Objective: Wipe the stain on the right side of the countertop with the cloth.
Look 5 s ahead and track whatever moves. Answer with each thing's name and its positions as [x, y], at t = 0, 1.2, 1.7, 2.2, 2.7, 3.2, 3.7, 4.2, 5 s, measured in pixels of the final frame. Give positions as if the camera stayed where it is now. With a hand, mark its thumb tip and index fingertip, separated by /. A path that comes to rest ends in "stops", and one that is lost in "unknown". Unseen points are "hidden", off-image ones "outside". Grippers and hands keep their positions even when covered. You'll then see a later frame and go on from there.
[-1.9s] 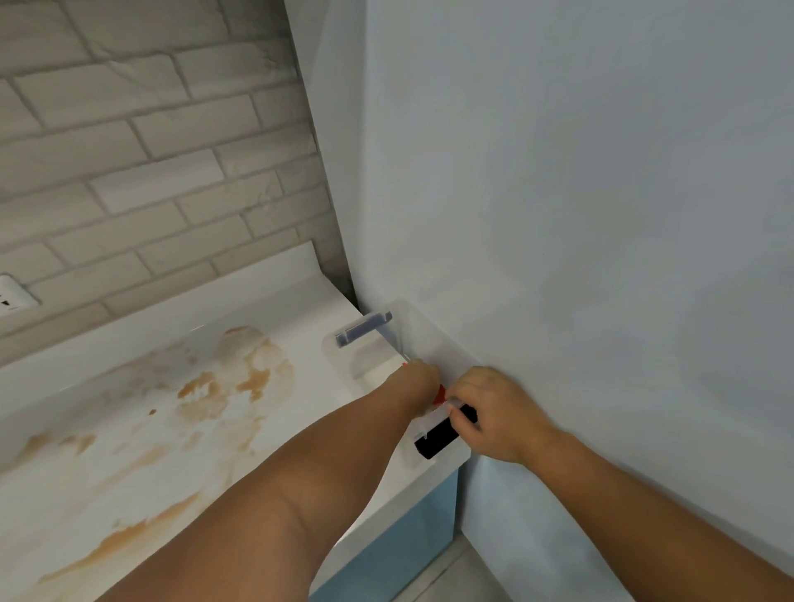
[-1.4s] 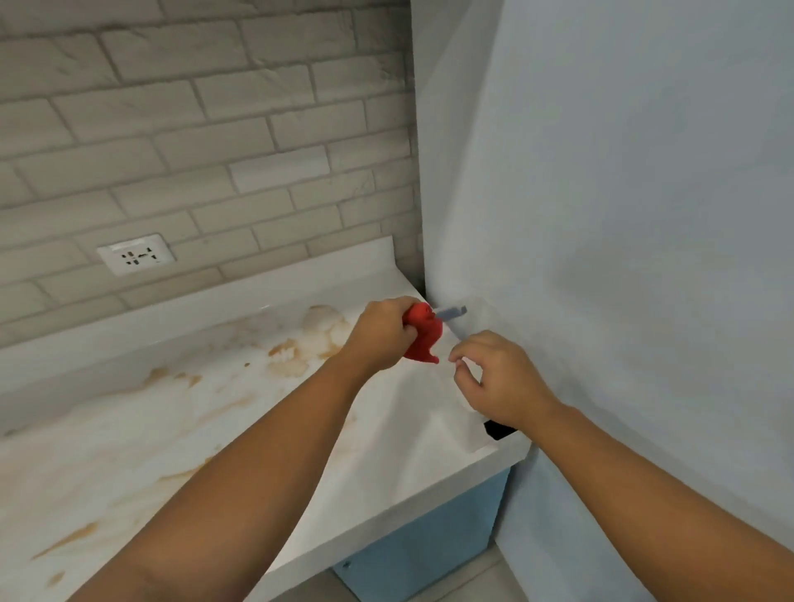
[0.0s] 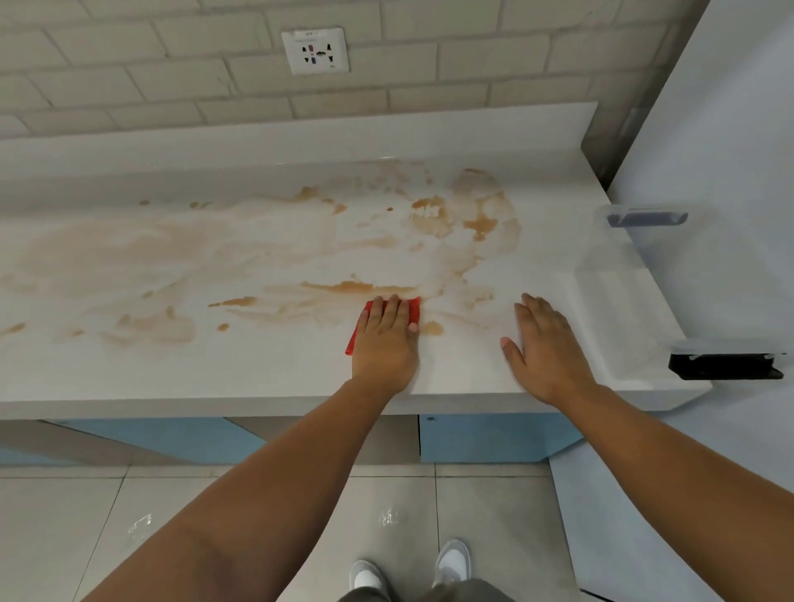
red cloth: [382, 323] [401, 312] [396, 306] [439, 319] [474, 319] [485, 284] [460, 280] [469, 304] [427, 275]
left hand: [410, 322]/[401, 298] [423, 316]/[413, 293] [418, 311]/[408, 284] [441, 337]/[444, 307] [478, 338]/[486, 309] [497, 300]/[502, 274] [473, 295]/[477, 269] [461, 319]/[472, 293] [431, 288]/[433, 264]
right hand: [507, 338]/[521, 305] [509, 342]/[526, 305] [510, 341]/[526, 305] [510, 342]/[527, 305] [510, 339]/[527, 306] [511, 340]/[535, 304] [523, 364]/[540, 335] [540, 389]/[557, 349] [513, 321]/[533, 291]

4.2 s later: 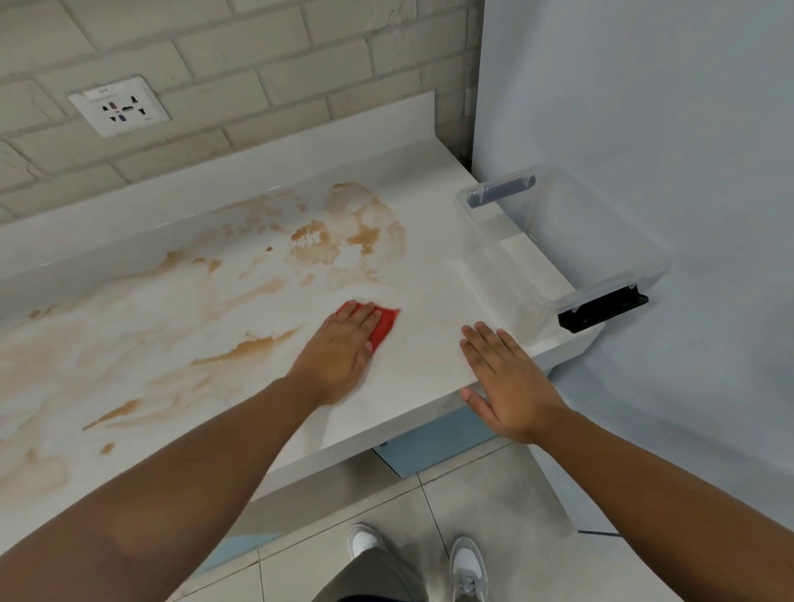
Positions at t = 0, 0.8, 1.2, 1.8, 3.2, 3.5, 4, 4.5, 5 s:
red cloth: [371, 325] [322, 310] [327, 259] [340, 256] [395, 254] [376, 241] [393, 231] [392, 256] [380, 260]
left hand: [369, 342]/[374, 311] [330, 320]/[327, 294] [344, 263]/[342, 240] [348, 265]/[355, 242] [406, 269]/[411, 243] [388, 255]/[386, 230] [403, 244]/[404, 216] [394, 256]/[401, 241] [384, 268]/[394, 243]
right hand: [463, 385]/[468, 338] [417, 327]/[428, 289] [411, 301]/[428, 269] [404, 305]/[427, 268] [403, 303]/[429, 267] stops

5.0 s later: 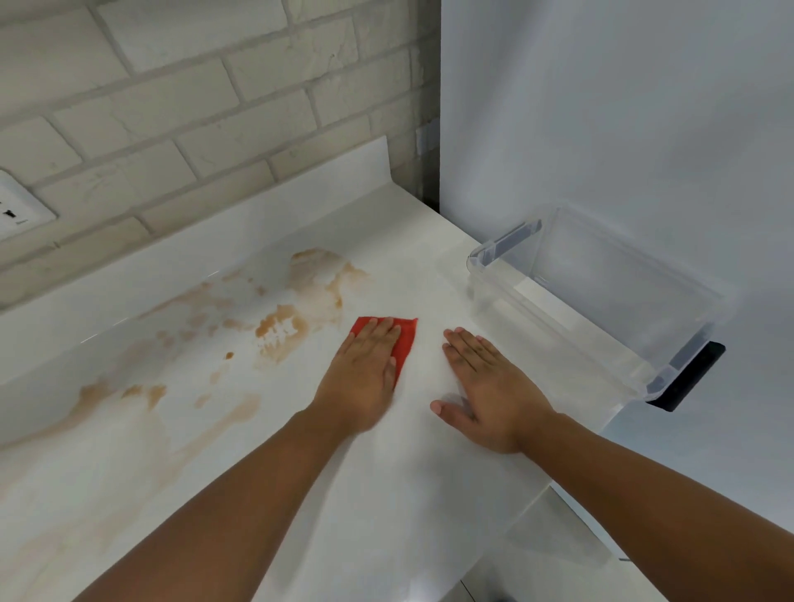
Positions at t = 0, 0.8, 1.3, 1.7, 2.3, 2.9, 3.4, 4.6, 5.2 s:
red cloth: [382, 345] [353, 344] [378, 375] [463, 379] [464, 459] [387, 352] [380, 303] [309, 293] [301, 307]
left hand: [390, 355]/[392, 320] [375, 346]/[366, 313] [392, 382]/[385, 346] [483, 393]/[480, 355] [449, 461]/[449, 416] [295, 399]/[287, 371] [293, 354]/[291, 330] [212, 360]/[204, 345] [194, 405]/[182, 386]
right hand: [435, 399]/[447, 337] [438, 403]/[447, 341] [473, 446]/[467, 389] [558, 521]/[528, 481] [496, 507]/[464, 452] [371, 370]/[379, 322] [364, 314]/[372, 284] [293, 309]/[295, 287] [287, 324]/[278, 294]

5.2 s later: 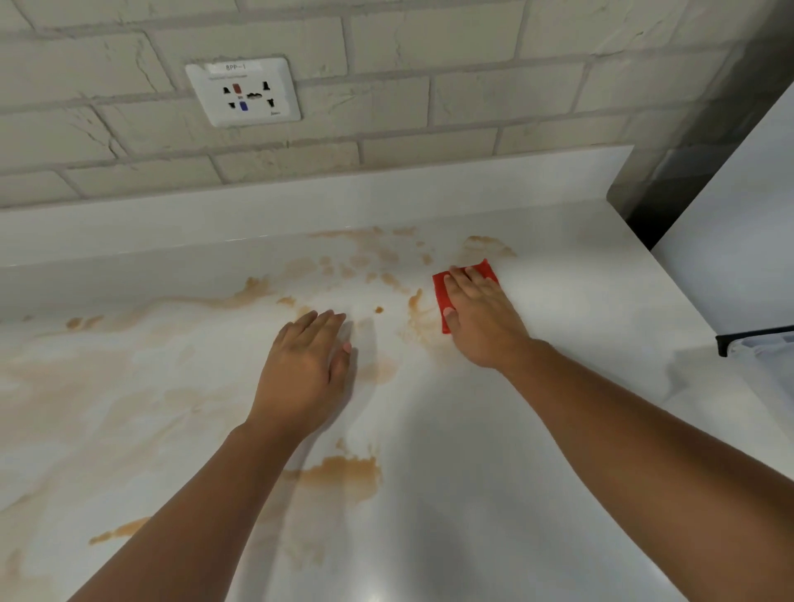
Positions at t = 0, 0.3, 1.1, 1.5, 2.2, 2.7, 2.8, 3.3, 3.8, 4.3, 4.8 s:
red cloth: [466, 295] [417, 337] [435, 366] [455, 320] [515, 281] [490, 239] [471, 244] [444, 241] [436, 242] [423, 237] [320, 243]
left hand: [343, 347]/[336, 321] [341, 352]/[334, 325] [346, 361]/[341, 334] [348, 350]/[346, 325] [397, 295]/[390, 273] [370, 283]/[363, 264] [371, 284]/[364, 266] [339, 279]/[331, 262] [309, 270]/[301, 256] [285, 274]/[280, 260] [246, 284]/[244, 272]
right hand: [447, 306]/[448, 271] [410, 357]/[397, 323] [430, 389]/[417, 348] [436, 336]/[438, 308] [496, 290]/[504, 263] [470, 243]/[478, 217] [454, 252]/[457, 224] [428, 248]/[432, 221] [419, 249]/[425, 220] [413, 247]/[416, 223] [307, 257]/[306, 230]

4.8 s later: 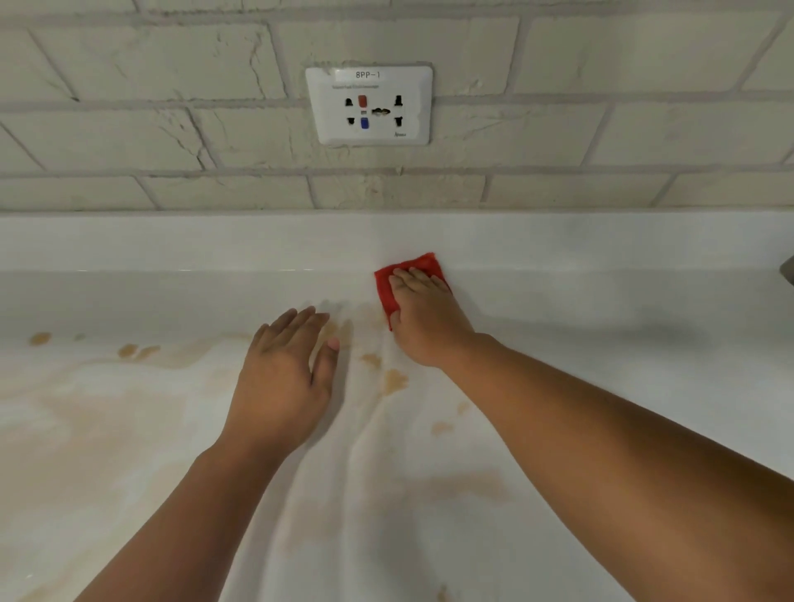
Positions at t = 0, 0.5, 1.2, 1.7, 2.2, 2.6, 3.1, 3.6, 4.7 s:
red cloth: [411, 288] [473, 301] [489, 359] [544, 358] [510, 472] [507, 434] [590, 514] outside outside
left hand: [331, 342]/[325, 320] [337, 353]/[331, 330] [353, 373]/[346, 347] [370, 432]/[363, 396] [355, 487]/[350, 438] [342, 558]/[342, 491] outside/[312, 557] outside outside
right hand: [395, 305]/[395, 269] [457, 319]/[458, 282] [484, 390]/[466, 346] [518, 384]/[527, 336] [512, 527]/[489, 439] [478, 462]/[480, 395] [560, 538]/[556, 462] outside outside/[374, 597]

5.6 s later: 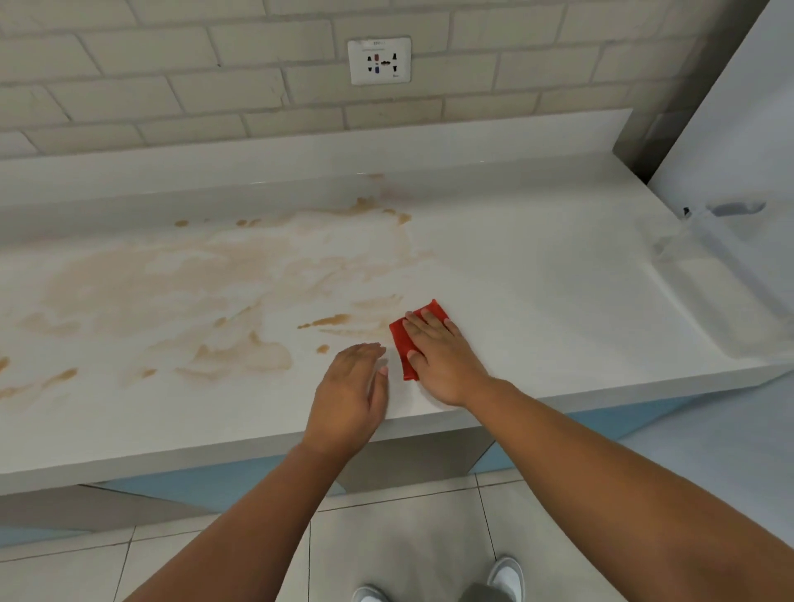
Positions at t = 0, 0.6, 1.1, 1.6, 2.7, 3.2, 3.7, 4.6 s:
red cloth: [422, 338] [469, 311] [403, 308] [428, 341] [400, 341] [294, 316] [311, 320] [372, 293]
left hand: [381, 368]/[383, 352] [497, 311]/[478, 285] [428, 317]/[408, 288] [447, 357]/[433, 324] [422, 350]/[401, 319] [316, 315]/[292, 297] [323, 325]/[313, 300] [394, 299]/[386, 273]
right hand: [410, 346]/[406, 313] [560, 328]/[549, 314] [553, 333]/[539, 315] [551, 342]/[542, 308] [562, 347]/[549, 312] [466, 317]/[465, 282] [454, 293]/[461, 260] [462, 296]/[467, 266]

